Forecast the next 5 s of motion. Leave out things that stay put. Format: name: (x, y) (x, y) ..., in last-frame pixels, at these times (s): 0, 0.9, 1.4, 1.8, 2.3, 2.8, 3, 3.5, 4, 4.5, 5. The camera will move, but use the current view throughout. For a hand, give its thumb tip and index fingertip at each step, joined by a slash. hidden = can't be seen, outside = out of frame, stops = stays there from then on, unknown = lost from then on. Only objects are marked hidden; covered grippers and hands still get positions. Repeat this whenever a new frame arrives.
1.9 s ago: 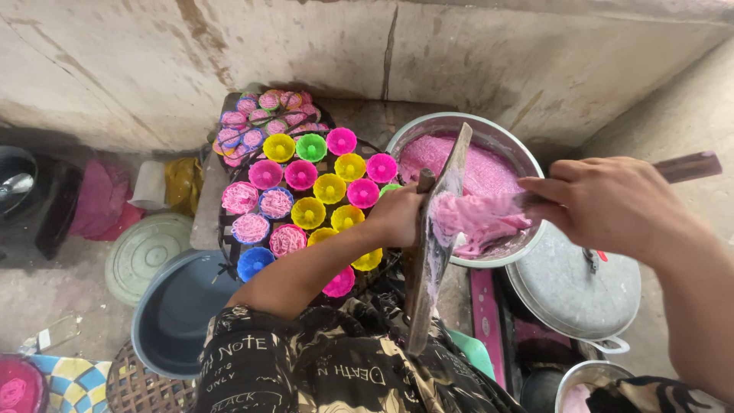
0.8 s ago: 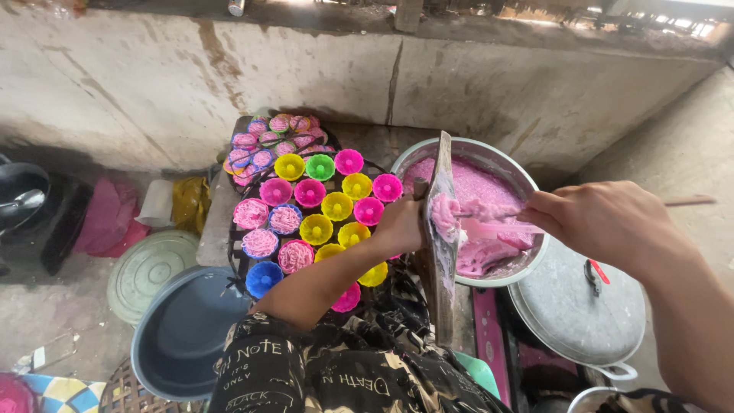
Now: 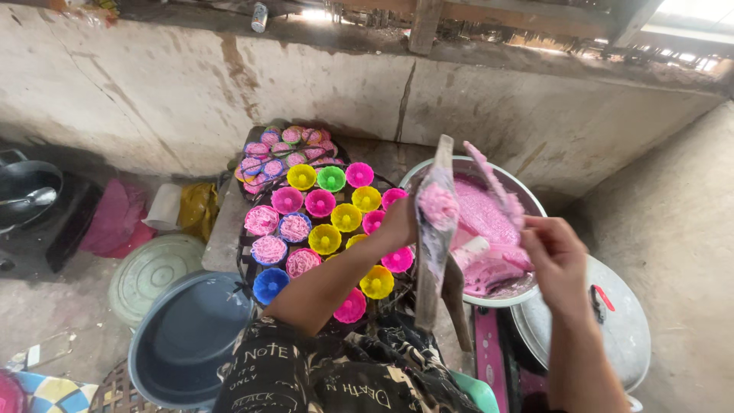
wooden dough press with metal tube: (436, 216) (438, 226) (407, 214) (308, 158) (226, 269) (281, 224) (284, 226) (292, 197) (311, 187) (321, 203) (315, 203)
wooden press handle with white plunger: (452, 281) (438, 306) (423, 276) (388, 239) (392, 215) (311, 168) (297, 193) (324, 167) (334, 156) (338, 176) (331, 180)
flat wooden dough spreader: (510, 206) (499, 228) (487, 239) (487, 286) stops
left hand: (434, 222)/(429, 211) (425, 220)/(422, 213) (412, 216)/(412, 202) (348, 192)/(348, 167) (248, 281)/(261, 228) (287, 246)/(275, 233) (296, 246)/(286, 227) (257, 203)/(268, 137) (186, 106)/(235, 83) (189, 136)/(230, 127) (186, 134)/(227, 128)
right hand: (522, 231)/(524, 221) (494, 235)/(504, 228) (496, 250)/(503, 239) (493, 254)/(475, 226) (418, 243)/(371, 220) (341, 255)/(323, 181) (324, 271)/(302, 207) (387, 225)/(348, 222) (391, 184)/(366, 204) (406, 201)/(397, 208) (394, 209)/(391, 220)

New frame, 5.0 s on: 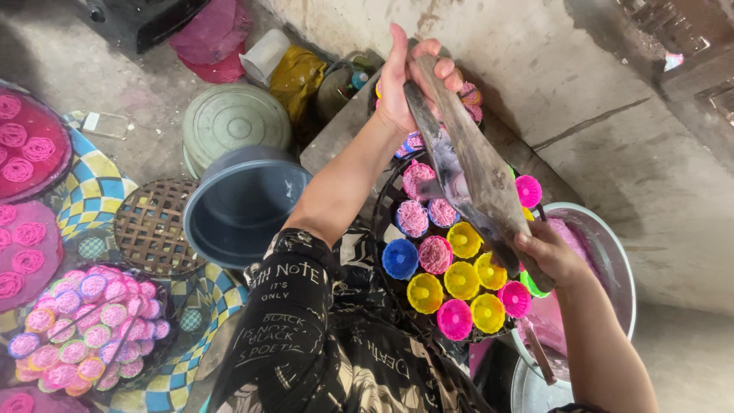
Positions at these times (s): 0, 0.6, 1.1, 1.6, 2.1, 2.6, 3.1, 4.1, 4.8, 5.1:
wooden dough press with metal tube: (452, 181) (497, 168) (470, 168) (475, 174) (470, 177) (517, 167) (480, 312) (274, 140) (233, 96) (225, 85)
wooden press handle with white plunger: (486, 172) (535, 155) (500, 162) (501, 170) (494, 171) (541, 173) (553, 328) (347, 207) (293, 179) (280, 191)
pink plastic spatula: (606, 351) (606, 351) (606, 351) (606, 351) (606, 351) (606, 351) (606, 351) (568, 339) (495, 327) (425, 290)
left hand: (386, 25)/(431, 49) outside/(508, 6) (423, 6)/(471, 17) (430, 21)/(468, 40) (423, 18)/(465, 40) (506, 184)/(506, 157) (471, 303)/(476, 289) (273, 192)/(267, 169) (226, 146)/(224, 118) (216, 156)/(217, 124)
right hand: (521, 239)/(495, 235) (569, 210)/(520, 213) (532, 208)/(505, 226) (529, 216)/(516, 235) (519, 217)/(509, 222) (532, 235)/(509, 243) (520, 333)/(553, 312) (531, 304)/(545, 297) (498, 327)/(492, 330) (437, 302)/(432, 300)

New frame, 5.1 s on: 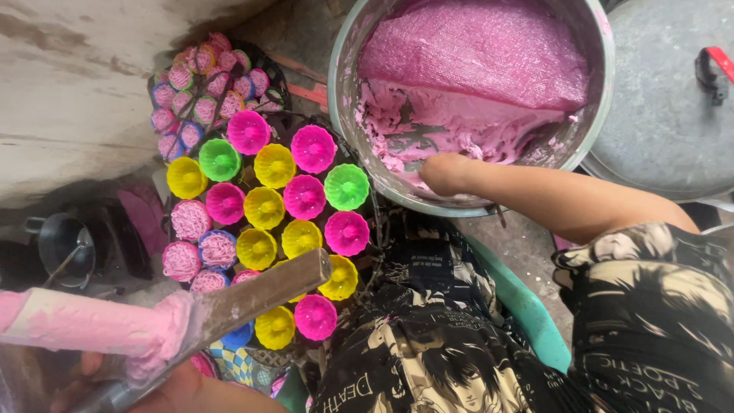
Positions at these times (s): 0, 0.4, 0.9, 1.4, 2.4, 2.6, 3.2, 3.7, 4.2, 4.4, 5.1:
wooden dough press with metal tube: (23, 379) (19, 371) (15, 362) (44, 348) (57, 349) (44, 351) (74, 333) (60, 358) (82, 343) (67, 360) (74, 350)
wooden press handle with white plunger: (183, 327) (180, 330) (196, 331) (206, 321) (215, 313) (211, 319) (227, 309) (232, 322) (245, 318) (237, 329) (234, 312)
pink plastic spatula: (422, 181) (431, 126) (419, 120) (412, 127) (394, 145) (381, 105) (431, 162) (460, 114) (579, 105) (571, 110) (578, 104)
left hand: (88, 400)/(68, 383) (91, 397)/(76, 381) (67, 393)/(64, 380) (97, 392)/(89, 387) (112, 393)/(95, 385) (109, 390)/(93, 381) (129, 376)/(117, 369) (127, 400)/(112, 393) (131, 388)/(121, 383) (125, 401)/(115, 396) (133, 388)/(125, 383)
right hand: (438, 180)/(436, 180) (441, 140)/(446, 143) (428, 133)/(442, 140) (443, 189)/(446, 188) (412, 150)/(411, 156) (393, 115)/(396, 124) (458, 162)/(461, 162) (481, 120)/(484, 125) (590, 93)/(598, 99) (560, 102)/(567, 102) (475, 84)/(489, 64)

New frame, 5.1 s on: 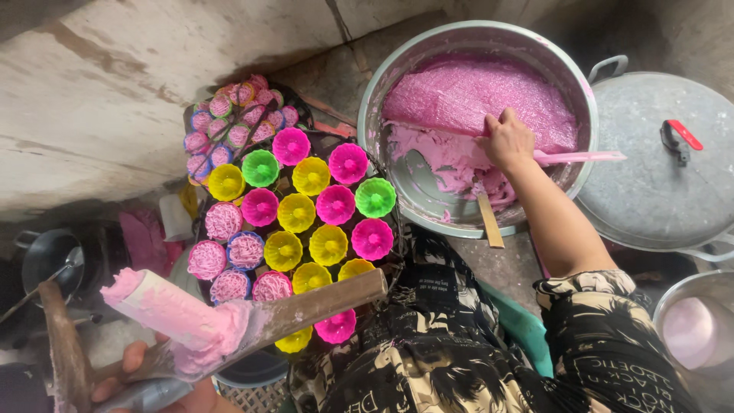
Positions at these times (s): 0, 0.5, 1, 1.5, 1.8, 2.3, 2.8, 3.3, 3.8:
wooden dough press with metal tube: (69, 358) (80, 351) (96, 327) (97, 313) (100, 317) (98, 307) (104, 307) (111, 312) (99, 302)
wooden press handle with white plunger: (235, 335) (237, 326) (244, 307) (244, 301) (244, 300) (250, 301) (255, 302) (257, 303) (250, 304)
pink plastic sheet: (479, 101) (479, 95) (483, 88) (466, 55) (497, 30) outside (487, 25) (468, 58) (465, 69)
left hand: (120, 408)/(113, 402) (128, 396)/(122, 390) (123, 352)/(126, 350) (127, 328)/(149, 315) (125, 332)/(152, 315) (128, 327)/(155, 316) (130, 339)/(152, 327) (138, 350)/(153, 332) (148, 343)/(161, 324)
right hand: (476, 141)/(488, 126) (491, 108)/(492, 110) (468, 121)/(482, 110) (461, 103)/(467, 109) (492, 87)/(494, 99) outside (477, 82)/(475, 65) (447, 121)/(444, 99) (413, 101)/(436, 69)

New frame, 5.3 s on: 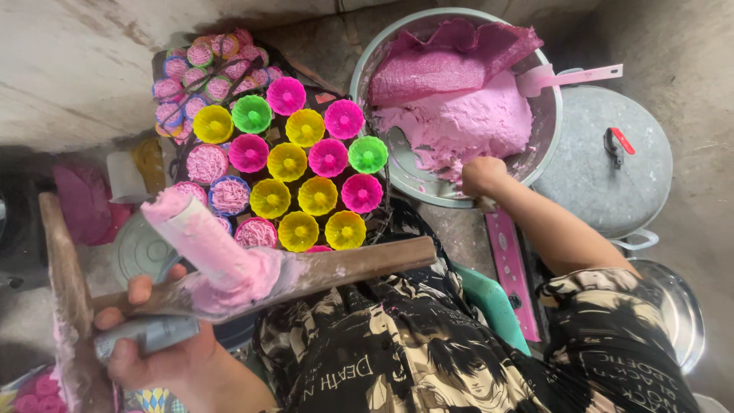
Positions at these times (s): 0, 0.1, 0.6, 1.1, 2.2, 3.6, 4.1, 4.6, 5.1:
wooden dough press with metal tube: (73, 327) (79, 327) (251, 172) (331, 184) (343, 191) (454, 154) (436, 110) (452, 120) (418, 85)
wooden press handle with white plunger: (258, 281) (259, 273) (365, 178) (400, 214) (405, 224) (425, 191) (419, 161) (429, 169) (413, 140)
flat wooden dough spreader: (484, 200) (503, 190) (542, 116) (512, 150) (509, 144) (646, 90) (674, 130) (612, 115) (647, 78)
left hand: (120, 344)/(113, 325) (127, 327)/(118, 312) (311, 170)/(295, 144) (354, 192)/(350, 162) (367, 208)/(362, 179) (439, 156)/(441, 133) (434, 121)/(424, 107) (444, 127)/(434, 114) (418, 85)/(409, 73)
right hand: (466, 185)/(476, 183) (489, 178)/(493, 179) (531, 118)/(530, 123) (496, 154)/(487, 148) (489, 151)/(487, 143) (579, 121)/(570, 87) (640, 127)/(663, 98) (533, 125)/(543, 112) (621, 86)/(640, 65)

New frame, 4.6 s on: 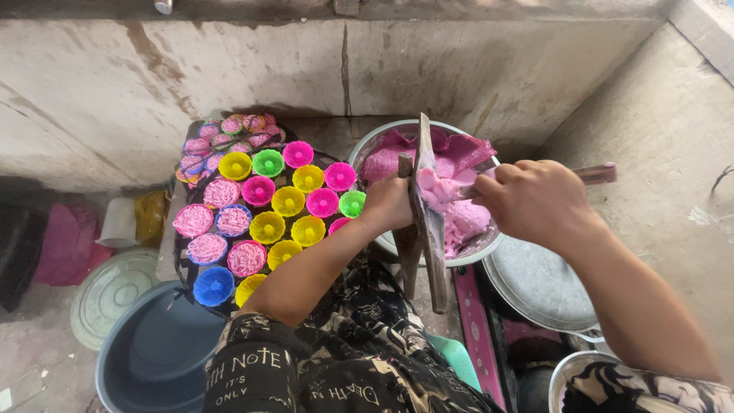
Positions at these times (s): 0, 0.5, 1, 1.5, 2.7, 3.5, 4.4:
wooden dough press with metal tube: (428, 197) (403, 171) (405, 175) (405, 178) (185, 218) (249, 239) (271, 245)
wooden press handle with white plunger: (407, 235) (396, 213) (396, 212) (396, 212) (354, 201) (271, 175) (286, 172)
flat wooden dough spreader: (528, 184) (548, 164) (483, 192) (474, 190) (443, 249) (443, 249) hidden
left hand: (421, 202)/(414, 192) (403, 171)/(397, 162) (404, 174)/(399, 163) (404, 171)/(400, 165) (201, 248)/(213, 165) (258, 257)/(249, 237) (174, 176)/(144, 102)
right hand: (483, 195)/(490, 188) (538, 174)/(547, 161) (486, 205)/(489, 194) (480, 202)/(489, 190) (404, 231)/(344, 224) (308, 254)/(276, 191) (386, 212)/(354, 269)

